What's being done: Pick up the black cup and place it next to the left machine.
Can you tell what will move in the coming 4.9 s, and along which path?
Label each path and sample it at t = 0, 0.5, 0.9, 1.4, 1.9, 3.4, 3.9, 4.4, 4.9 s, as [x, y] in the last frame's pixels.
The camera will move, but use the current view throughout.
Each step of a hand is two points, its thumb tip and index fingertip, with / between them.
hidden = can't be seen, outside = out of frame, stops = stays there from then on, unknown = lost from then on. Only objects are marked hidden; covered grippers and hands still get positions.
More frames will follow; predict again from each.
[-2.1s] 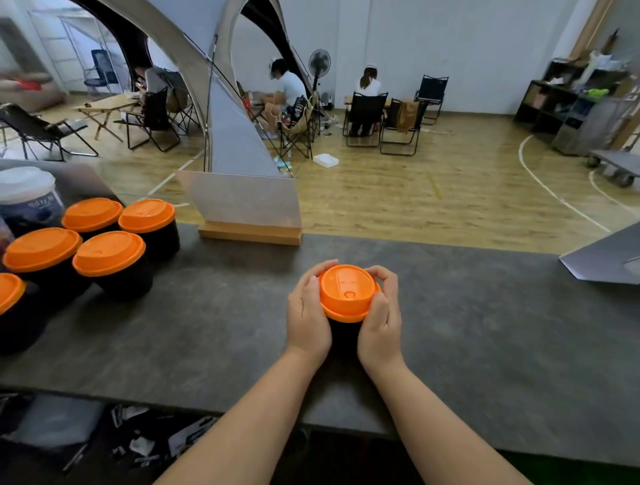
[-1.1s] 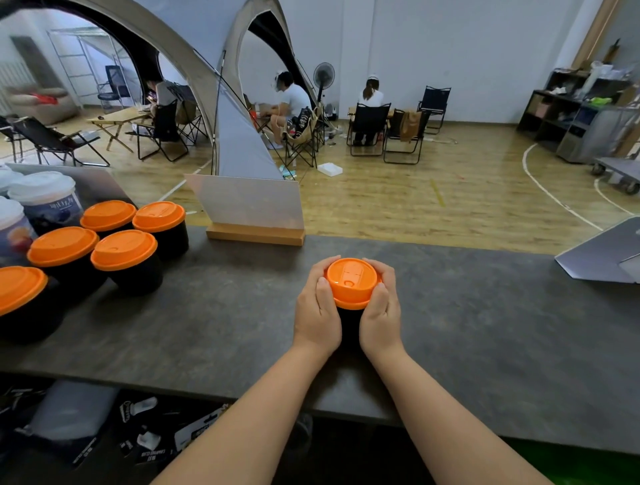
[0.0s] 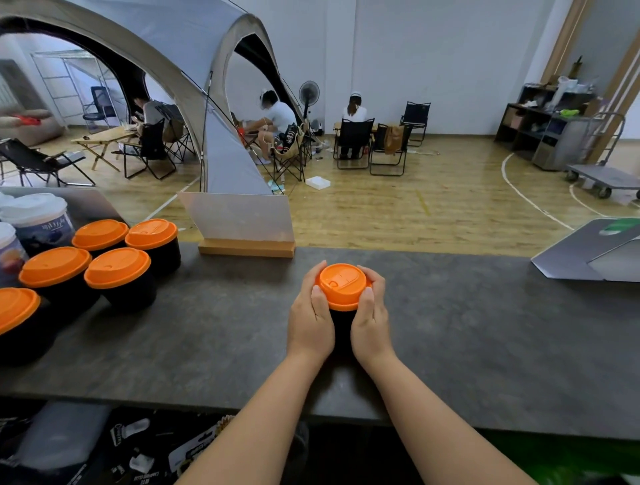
black cup with orange lid: [342, 298] [341, 300] [340, 300] [341, 304] [342, 301] [141, 324] [91, 325] [86, 327] [86, 327]
left hand: [316, 283]/[323, 263] [314, 282]/[321, 261] [313, 281]/[328, 267] [306, 279]/[322, 270] [316, 287]/[324, 267] [94, 334]/[92, 311] [24, 335]/[38, 316] outside/[9, 341] [119, 342]/[148, 313]
right hand: [367, 284]/[355, 272] [365, 292]/[355, 272] [358, 291]/[354, 272] [366, 293]/[361, 282] [367, 289]/[356, 271] [153, 304]/[140, 296] [97, 308]/[106, 299] [126, 305]/[118, 295] [262, 298]/[251, 286]

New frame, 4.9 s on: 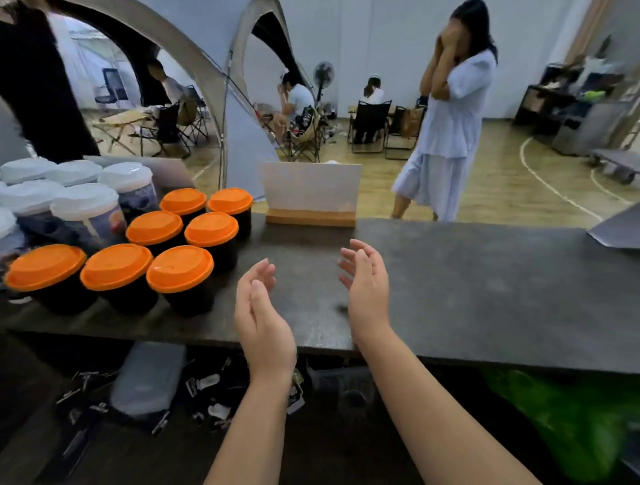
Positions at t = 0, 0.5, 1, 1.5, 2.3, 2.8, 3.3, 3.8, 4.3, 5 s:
black cup with orange lid: hidden outside outside outside [503, 263] [485, 266] [484, 267] [493, 268] [489, 268] [495, 268]
left hand: [249, 285]/[268, 262] [504, 269]/[534, 259] outside outside [471, 230]/[490, 234] [461, 242]/[469, 231] [459, 248]/[468, 238] [475, 246]/[470, 234] [464, 245]/[469, 234] [477, 250]/[474, 237]
right hand: [359, 254]/[349, 243] outside outside outside [536, 248]/[521, 244] [509, 252]/[490, 236] [507, 253]/[490, 239] [517, 247]/[507, 243] [521, 252]/[508, 245] [515, 251]/[504, 243]

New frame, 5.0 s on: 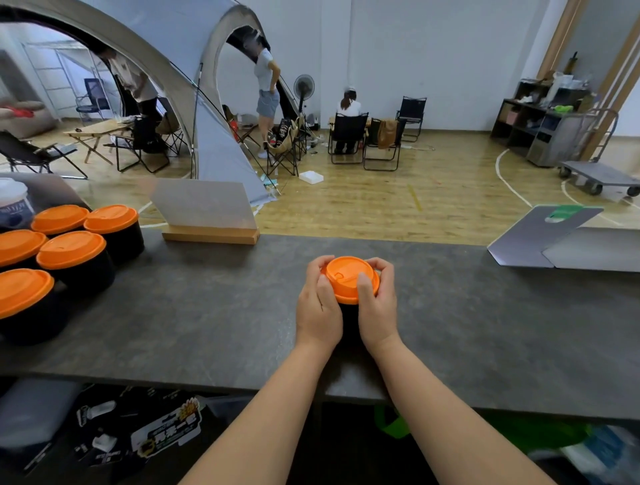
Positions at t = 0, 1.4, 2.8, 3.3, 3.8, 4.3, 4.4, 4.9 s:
black cup with orange lid: [350, 292] [350, 298] [343, 291] [343, 291] [333, 289] [196, 291] [174, 286] [148, 247]
left hand: [325, 273]/[335, 259] [338, 274]/[336, 257] [314, 274]/[329, 258] [313, 274]/[327, 259] [287, 273]/[306, 267] [145, 277]/[166, 279] [115, 280]/[150, 277] [133, 252]/[139, 236]
right hand: [362, 275]/[364, 265] [368, 283]/[356, 260] [363, 277]/[351, 260] [363, 278]/[352, 262] [349, 272]/[352, 259] [227, 279]/[230, 263] [201, 273]/[209, 254] [168, 237]/[181, 233]

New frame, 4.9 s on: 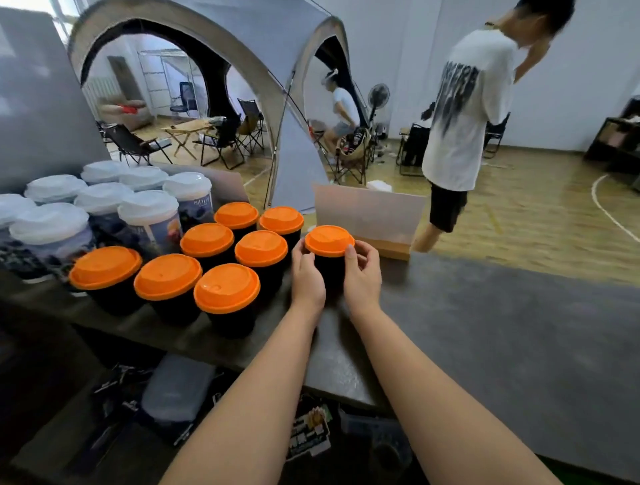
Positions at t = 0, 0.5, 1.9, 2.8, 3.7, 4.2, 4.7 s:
black cup with orange lid: hidden hidden hidden outside outside outside [533, 315]
left hand: [309, 256]/[310, 240] [317, 259]/[316, 238] [298, 281]/[300, 268] outside outside outside [441, 278]/[450, 276]
right hand: [348, 246]/[354, 242] [341, 254]/[353, 243] [374, 263]/[372, 257] outside outside outside [493, 291]/[481, 278]

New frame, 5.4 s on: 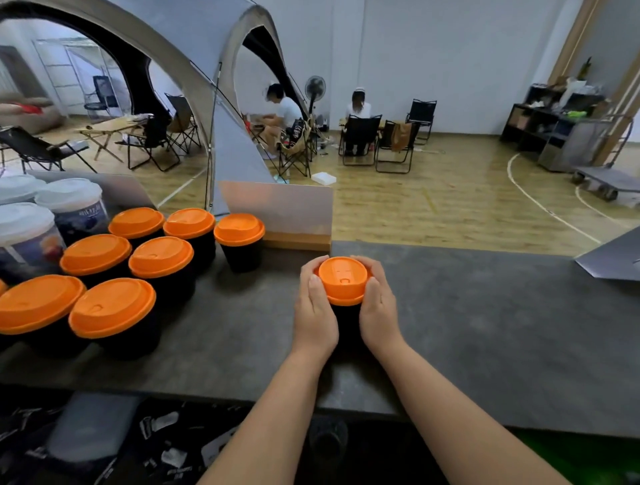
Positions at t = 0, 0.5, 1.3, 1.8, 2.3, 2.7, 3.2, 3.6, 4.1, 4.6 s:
black cup with orange lid: [343, 293] [346, 292] [367, 292] [365, 292] [364, 297] [364, 297] [362, 295] [366, 297] [361, 295] [366, 296]
left hand: [313, 275]/[327, 261] [314, 278]/[321, 260] [339, 274]/[328, 260] [315, 274]/[321, 267] [332, 278]/[327, 260] [329, 275]/[329, 259] [325, 275]/[320, 263] [325, 279]/[329, 262] [314, 278]/[326, 263] [313, 275]/[320, 269]
right hand: [368, 271]/[351, 259] [369, 275]/[353, 260] [353, 278]/[353, 258] [370, 275]/[357, 266] [368, 278]/[356, 263] [371, 277]/[354, 261] [361, 282]/[355, 259] [372, 275]/[360, 262] [370, 278]/[352, 262] [377, 274]/[361, 268]

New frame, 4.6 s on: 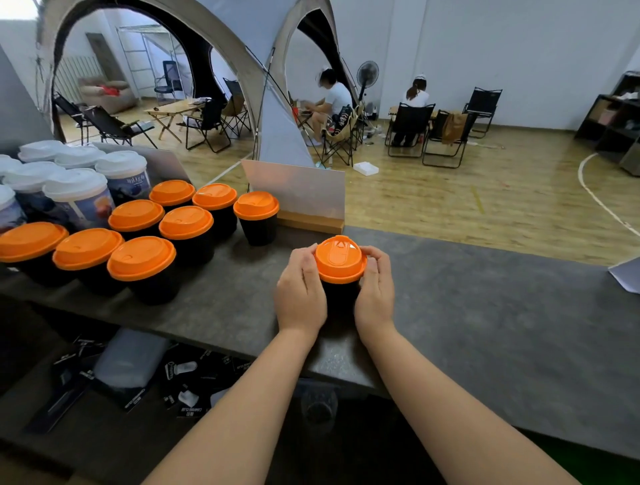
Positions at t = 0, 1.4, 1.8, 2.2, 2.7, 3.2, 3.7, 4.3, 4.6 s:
black cup with orange lid: [340, 272] [312, 280] [253, 269] [225, 248] [229, 245] [227, 245] [225, 245] stops
left hand: [308, 252]/[318, 248] [267, 262]/[288, 255] [224, 254]/[238, 237] [207, 248]/[214, 231] [211, 251]/[216, 234] [201, 251]/[214, 236] [196, 253]/[208, 237] [187, 260]/[198, 246] [207, 296]/[217, 275]
right hand: [370, 258]/[356, 251] [333, 266]/[328, 259] [252, 279]/[269, 247] [222, 259]/[255, 234] [230, 262]/[259, 235] [231, 261]/[259, 234] [228, 263]/[262, 233] [229, 267]/[271, 236] [263, 286]/[294, 264]

